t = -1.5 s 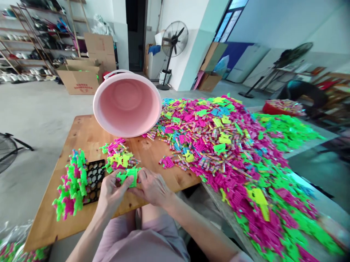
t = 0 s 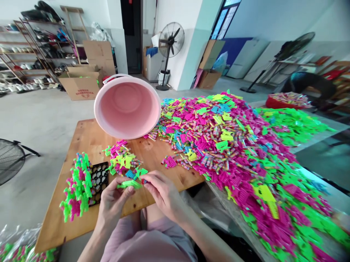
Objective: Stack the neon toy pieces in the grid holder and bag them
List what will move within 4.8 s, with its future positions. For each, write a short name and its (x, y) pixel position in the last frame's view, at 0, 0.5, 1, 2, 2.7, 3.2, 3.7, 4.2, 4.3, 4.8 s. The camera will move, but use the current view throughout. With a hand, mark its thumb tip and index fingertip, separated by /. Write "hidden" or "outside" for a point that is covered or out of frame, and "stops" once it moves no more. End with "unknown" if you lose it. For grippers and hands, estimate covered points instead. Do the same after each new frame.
green plastic toy gun: (130, 184) (131, 182) (132, 182) (133, 180) (132, 202) (133, 204) (133, 206) (134, 203) (134, 202) (127, 186)
candy tube with red tip: (145, 181) (142, 181) hidden hidden (141, 193) (141, 193) (141, 194) (141, 192) (142, 192) hidden
left hand: (133, 186)/(130, 183) (134, 185)/(128, 185) (135, 185)/(132, 183) (136, 181)/(134, 181) (136, 199)/(136, 198) (137, 202)/(136, 200) (139, 203)/(136, 200) (140, 200)/(138, 198) (139, 198)/(137, 198) (132, 185)/(129, 182)
right hand: (146, 184)/(139, 180) (144, 186)/(138, 175) (144, 186)/(136, 178) (139, 180)/(137, 182) (141, 195)/(140, 197) (141, 193)/(140, 197) (131, 224)/(140, 200) (133, 222)/(142, 198) (133, 218)/(143, 198) (148, 186)/(148, 171)

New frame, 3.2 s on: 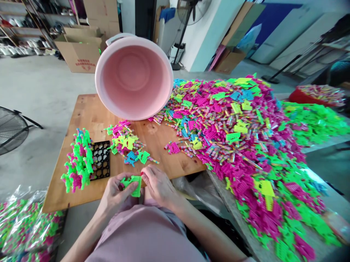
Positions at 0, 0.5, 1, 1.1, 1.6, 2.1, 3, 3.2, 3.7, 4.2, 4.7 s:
green plastic toy gun: (134, 184) (134, 186) (135, 183) (136, 182) (129, 167) (140, 158) hidden hidden hidden hidden hidden
pink plastic toy gun: (173, 148) (173, 148) (173, 148) (173, 148) (173, 148) (173, 144) (142, 163) (139, 165) (131, 172) (131, 176) (135, 171)
candy tube with red tip: hidden hidden hidden hidden hidden (165, 141) (156, 147) (150, 158) (144, 165) (139, 166) hidden
left hand: (139, 183)/(137, 181) (140, 184)/(138, 180) (141, 181)/(139, 179) (141, 180)/(138, 178) (134, 166)/(130, 163) (144, 156)/(143, 150) (141, 157)/(139, 157) (141, 162)/(138, 161) (135, 171)/(135, 168) (135, 172)/(135, 170) (142, 166)/(139, 166)
right hand: (143, 175)/(142, 178) (132, 201)/(142, 181) (133, 200)/(143, 179) (134, 197)/(144, 179) (150, 169)/(151, 155) (175, 145)/(170, 144) (158, 148)/(154, 147) (152, 160)/(144, 158) (144, 167)/(143, 167) (134, 180)/(137, 167) (133, 180)/(143, 166)

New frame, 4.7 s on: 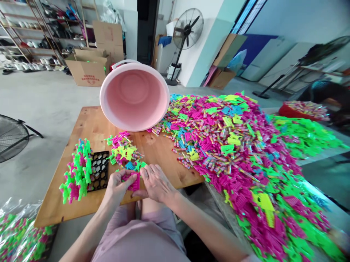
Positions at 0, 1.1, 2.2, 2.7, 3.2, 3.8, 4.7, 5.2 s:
pink plastic toy gun: (133, 181) (141, 170) (161, 142) (152, 137) (138, 144) (138, 144) hidden hidden
pink plastic toy gun: hidden hidden hidden hidden hidden hidden (140, 156) (143, 171)
candy tube with red tip: hidden hidden (165, 148) (153, 149) hidden hidden hidden hidden
candy tube with red tip: hidden hidden hidden hidden hidden hidden (179, 165) (165, 169)
left hand: (140, 176)/(137, 176) (144, 165)/(141, 165) (154, 147)/(154, 142) (152, 139)/(149, 137) unknown
right hand: (131, 190)/(141, 177) (142, 175)/(148, 165) (166, 152)/(168, 149) (170, 152)/(170, 153) (173, 154)/(171, 151) (173, 154)/(169, 150) (181, 161)/(172, 158) (166, 172)/(158, 165)

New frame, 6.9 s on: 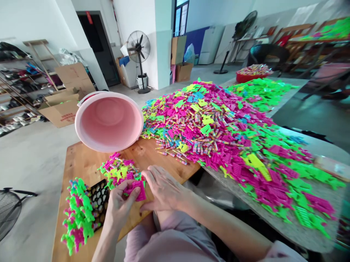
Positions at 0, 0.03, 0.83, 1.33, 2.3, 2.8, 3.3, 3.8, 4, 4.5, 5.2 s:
pink plastic toy gun: (137, 190) (137, 190) (138, 188) (141, 180) (133, 159) hidden hidden hidden hidden hidden hidden
pink plastic toy gun: hidden hidden hidden hidden hidden hidden (146, 163) (138, 182) (136, 185) (135, 190) (136, 193)
candy tube with red tip: hidden hidden hidden hidden hidden hidden hidden (145, 171) (143, 173) (142, 179) hidden
left hand: (141, 188)/(140, 184) (141, 188)/(140, 184) (141, 183)/(141, 183) (148, 174)/(146, 174) (151, 162)/(149, 155) (151, 164)/(150, 161) (145, 164)/(144, 164) (139, 181)/(139, 181) (138, 183)/(136, 184) (136, 186)/(135, 190) (136, 188)/(136, 191)
right hand: (137, 210)/(143, 179) (137, 209)/(143, 179) (138, 196)/(146, 179) (144, 189)/(149, 179) (167, 143)/(163, 141) (170, 135)/(168, 137) unknown

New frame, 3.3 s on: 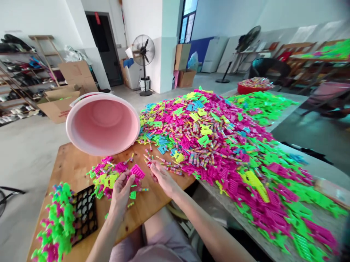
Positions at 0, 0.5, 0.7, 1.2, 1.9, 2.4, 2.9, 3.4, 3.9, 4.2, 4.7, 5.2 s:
pink plastic toy gun: (136, 173) (125, 195) (122, 198) (120, 205) (122, 205) (124, 194) hidden hidden hidden hidden hidden hidden
blue plastic toy gun: (163, 149) (163, 149) (163, 149) (163, 149) (163, 149) (163, 149) (163, 149) (163, 149) (160, 148) (155, 152) (153, 147) (157, 150)
candy tube with red tip: hidden (133, 184) (131, 185) (129, 192) hidden hidden hidden hidden hidden hidden hidden hidden
left hand: (135, 175)/(134, 174) (126, 194)/(126, 193) (124, 198)/(123, 197) (120, 201)/(121, 203) (123, 201)/(123, 204) (125, 190)/(124, 190) (123, 160)/(121, 159) (151, 158)/(151, 156) (161, 161)/(161, 155) (156, 157)/(157, 153) (153, 151)/(153, 150) (158, 149)/(153, 148)

